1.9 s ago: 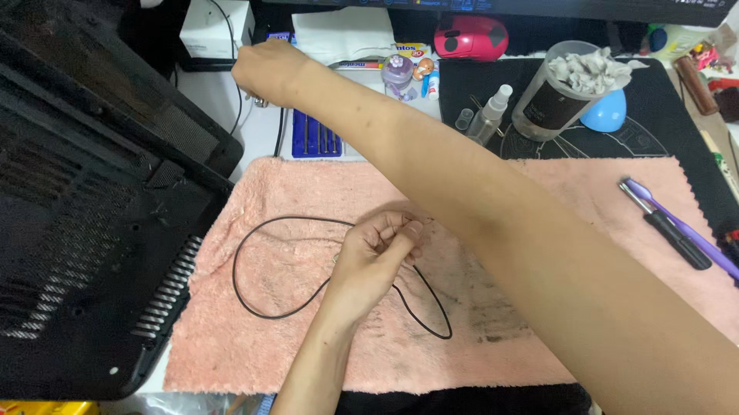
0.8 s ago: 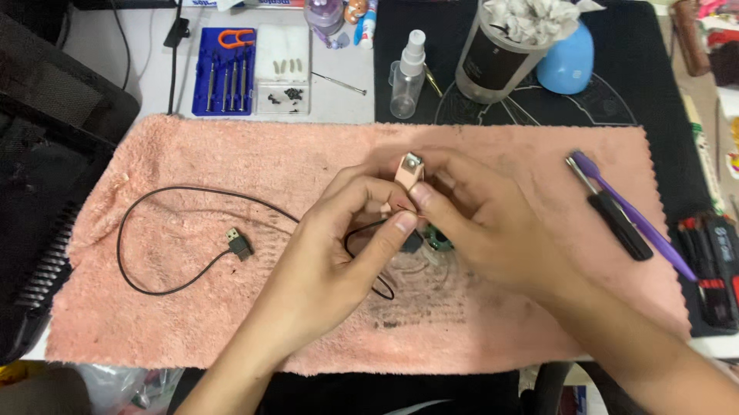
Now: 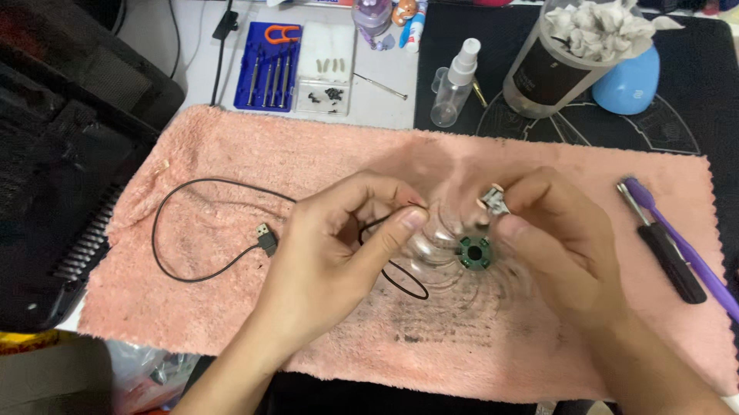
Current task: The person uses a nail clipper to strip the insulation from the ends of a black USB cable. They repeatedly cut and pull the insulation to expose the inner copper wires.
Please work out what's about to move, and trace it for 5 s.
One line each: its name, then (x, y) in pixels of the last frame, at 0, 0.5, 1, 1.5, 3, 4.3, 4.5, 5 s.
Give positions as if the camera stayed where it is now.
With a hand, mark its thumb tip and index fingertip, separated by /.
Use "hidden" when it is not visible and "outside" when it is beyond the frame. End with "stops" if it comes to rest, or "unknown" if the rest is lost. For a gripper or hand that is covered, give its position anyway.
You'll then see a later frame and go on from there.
peach nail clipper with attached key: (493, 203) (471, 239) (471, 240) (471, 238) (449, 245) (438, 248) (422, 250) (448, 254)
left hand: (420, 222)/(420, 209) (418, 233)/(416, 221) (423, 244)/(423, 229) (414, 247)/(413, 238) (409, 257)/(410, 235) (405, 248)/(396, 245) (405, 250)/(400, 277) (414, 263)/(399, 258)
right hand: (505, 223)/(508, 229) (456, 255)/(458, 225) (456, 257)/(457, 223) (454, 249)/(458, 222) (443, 247)/(444, 232) (438, 246)/(441, 236) (433, 257)/(430, 245) (443, 276)/(436, 238)

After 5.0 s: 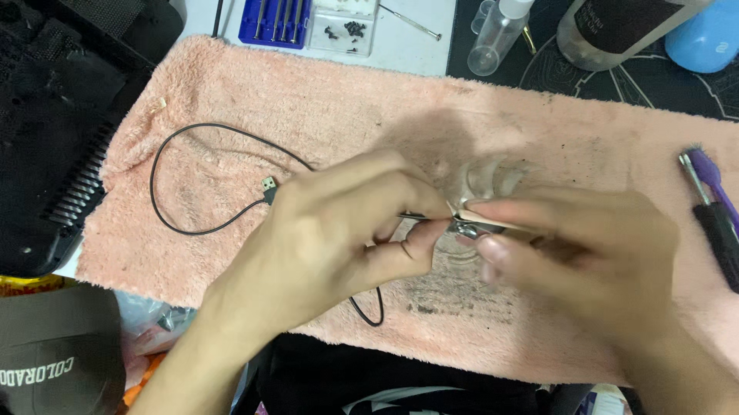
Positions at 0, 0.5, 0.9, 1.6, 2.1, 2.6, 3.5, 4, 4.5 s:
black USB cable: (279, 146) (272, 139) (265, 143) (281, 146) (281, 147) (210, 123) (275, 147) stops
peach nail clipper with attached key: (485, 225) (506, 202) (502, 216) (495, 232) (486, 228) (575, 157) (485, 225) (470, 225) (444, 235)
left hand: (451, 233)/(435, 226) (418, 200)/(406, 207) (429, 216)/(420, 216) (449, 231)/(440, 225) (439, 221)/(434, 223) (373, 182)/(375, 184) (430, 228)/(431, 225) (429, 223)/(425, 228) (411, 236)/(403, 262)
right hand: (477, 249)/(473, 205) (497, 203)/(507, 180) (481, 231)/(499, 192) (475, 249)/(486, 206) (476, 240)/(482, 207) (583, 170)/(586, 133) (465, 236)/(473, 200) (465, 224)/(468, 202) (472, 226)/(456, 233)

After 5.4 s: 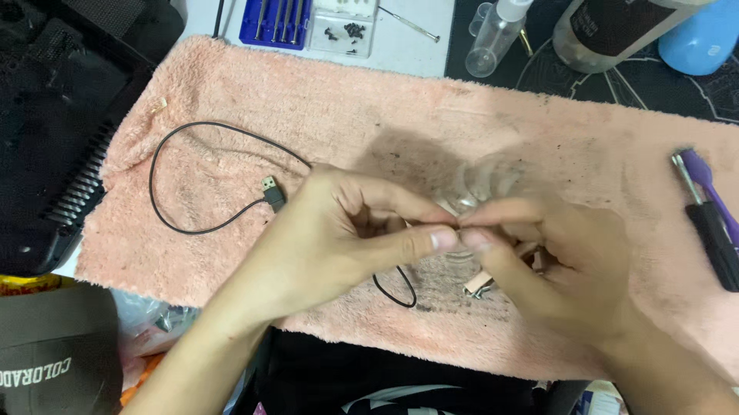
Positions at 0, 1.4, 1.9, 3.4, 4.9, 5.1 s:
black USB cable: (283, 146) (317, 174) (290, 213) (266, 204) (274, 199) (339, 253)
peach nail clipper with attached key: (487, 279) (591, 175) (621, 188) stops
left hand: (448, 249)/(460, 228) (454, 177)/(486, 179) (480, 263)/(504, 268) (380, 291)/(354, 326) (367, 252)/(358, 257) (308, 234)/(313, 239)
right hand: (473, 231)/(473, 221) (574, 192)/(576, 169) (535, 236)/(541, 252) (393, 308)/(382, 284) (403, 313)/(384, 319) (414, 304)/(393, 304)

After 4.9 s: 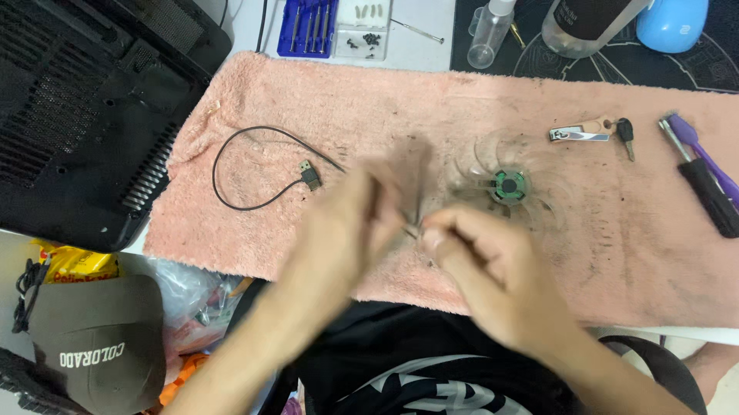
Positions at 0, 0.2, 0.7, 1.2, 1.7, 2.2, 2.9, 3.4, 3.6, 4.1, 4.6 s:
black USB cable: (321, 154) (371, 199) (327, 159) (348, 159) (316, 117) (398, 150) (402, 153) (400, 153) (405, 153) stops
peach nail clipper with attached key: (582, 133) (582, 133) (582, 133) (582, 133) (592, 125) (666, 186) (579, 218) (560, 226) (560, 228) (557, 228) (547, 240)
left hand: (393, 197)/(387, 199) (347, 182)/(351, 185) (414, 227)/(423, 225) (445, 221)/(448, 201) (439, 133)/(450, 124) (520, 230)/(525, 206) (491, 237)/(517, 224) (486, 238)/(509, 225) (491, 242)/(510, 226) (484, 239)/(508, 231) (480, 250)/(505, 244)
right hand: (425, 241)/(409, 251) (433, 235)/(416, 240) (428, 234)/(421, 243) (446, 219)/(442, 224) (581, 139)/(592, 127) (628, 228)/(637, 135) (557, 240)/(537, 211) (549, 243)/(531, 220) (550, 239)/(532, 221) (552, 242)/(533, 221) (547, 248)/(523, 233)

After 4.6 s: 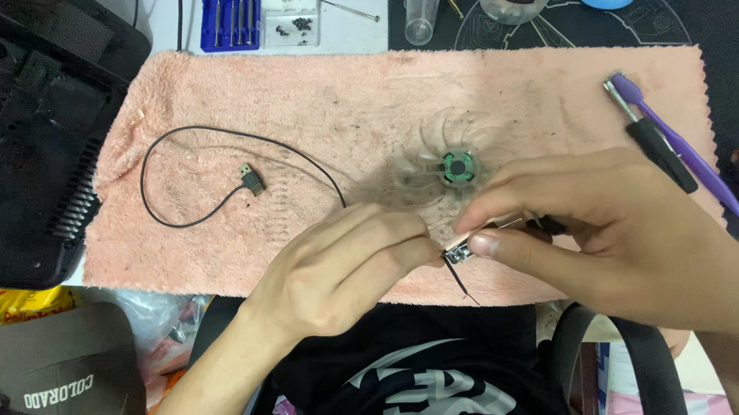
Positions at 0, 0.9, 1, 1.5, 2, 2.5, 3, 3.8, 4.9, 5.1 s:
black USB cable: (314, 161) (311, 152) (307, 154) (303, 153) (303, 154) (307, 160) (299, 160) (286, 164) stops
peach nail clipper with attached key: (471, 242) (463, 241) (458, 239) (454, 225) (450, 229) (448, 242) (443, 232) (434, 232) (429, 235) (429, 237)
left hand: (400, 261)/(435, 247) (410, 254)/(418, 234) (405, 251)/(415, 229) (401, 247)/(417, 223) (382, 246)/(414, 231) (404, 259)/(418, 247) (431, 288)/(423, 226) (421, 263)/(420, 209) (421, 268)/(421, 197) (422, 269)/(422, 198)
right hand: (479, 246)/(454, 231) (464, 261)/(452, 227) (464, 250)/(450, 224) (455, 231)/(445, 212) (455, 237)/(447, 211) (468, 245)/(438, 235) (456, 235)/(434, 222) (452, 228)/(433, 218) (441, 236)/(423, 226) (444, 236)/(425, 231)

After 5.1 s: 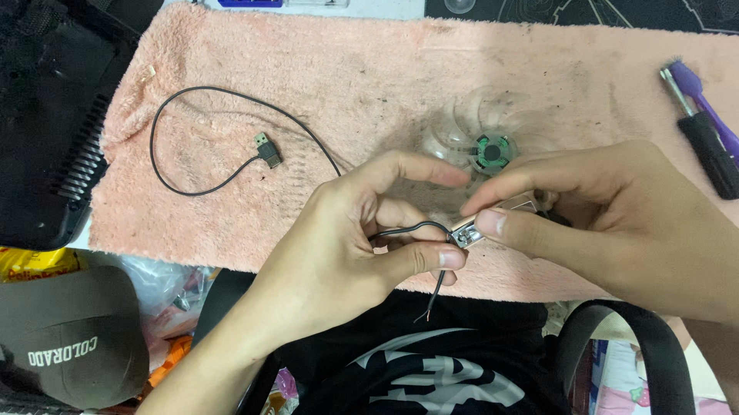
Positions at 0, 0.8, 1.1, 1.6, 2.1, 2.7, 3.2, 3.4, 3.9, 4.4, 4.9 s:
black USB cable: (318, 139) (321, 139) (323, 139) (311, 126) (307, 120) (301, 123) (303, 124) (306, 130) stops
peach nail clipper with attached key: (476, 227) (476, 228) (472, 216) (597, 99) (594, 126) stops
left hand: (465, 262)/(468, 183) (456, 253)/(463, 163) (449, 240)/(457, 157) (441, 216)/(449, 173) (455, 217)/(448, 189) (433, 210)/(447, 198) (430, 215)/(441, 200) (435, 223)/(445, 196) (472, 251)/(460, 208) (452, 245)/(452, 221) (435, 241)/(445, 237)
right hand: (485, 226)/(461, 220) (486, 221)/(465, 221) (489, 210)/(472, 209) (588, 100)/(594, 80) (471, 288)/(491, 201) (496, 190)/(480, 185) (470, 198)/(470, 201) (481, 187)/(470, 193) (490, 217)/(471, 214) (483, 241)/(464, 232) (474, 243)/(459, 234)

